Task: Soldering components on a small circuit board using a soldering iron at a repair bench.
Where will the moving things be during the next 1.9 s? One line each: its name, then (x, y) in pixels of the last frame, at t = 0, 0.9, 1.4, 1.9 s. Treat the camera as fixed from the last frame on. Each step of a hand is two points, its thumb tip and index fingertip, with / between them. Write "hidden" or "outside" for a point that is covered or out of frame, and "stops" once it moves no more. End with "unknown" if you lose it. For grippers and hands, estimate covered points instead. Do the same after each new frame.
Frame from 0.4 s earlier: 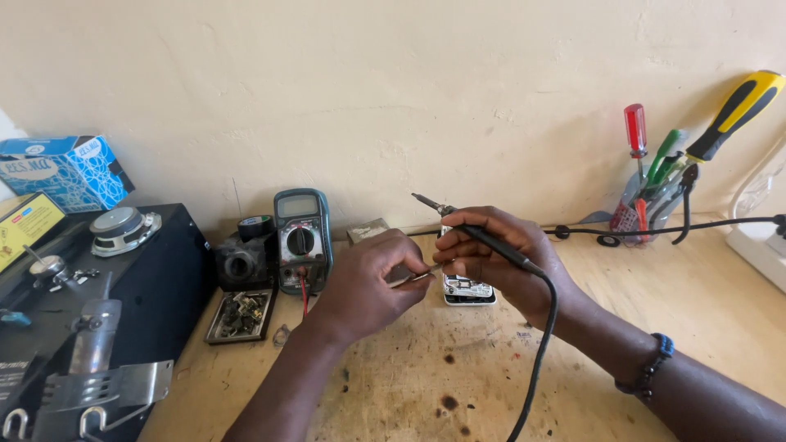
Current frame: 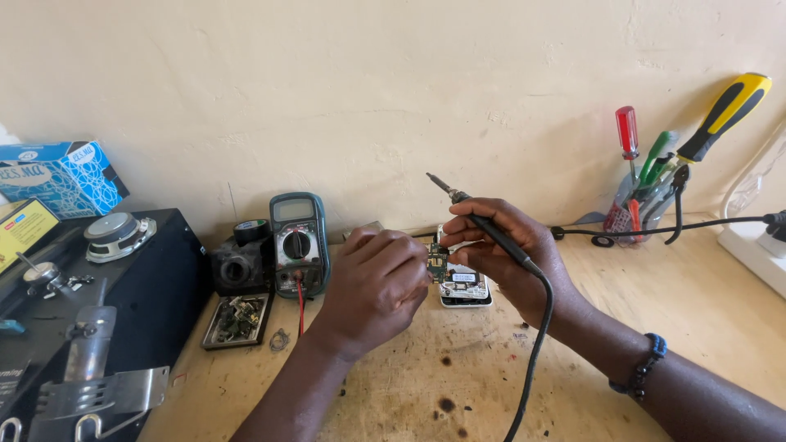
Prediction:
small green circuit board: (435, 259) (436, 252) (436, 248) (382, 219)
left hand: (427, 264)/(422, 280) (440, 263)/(433, 276) (436, 261)/(430, 277) (386, 237)/(370, 237)

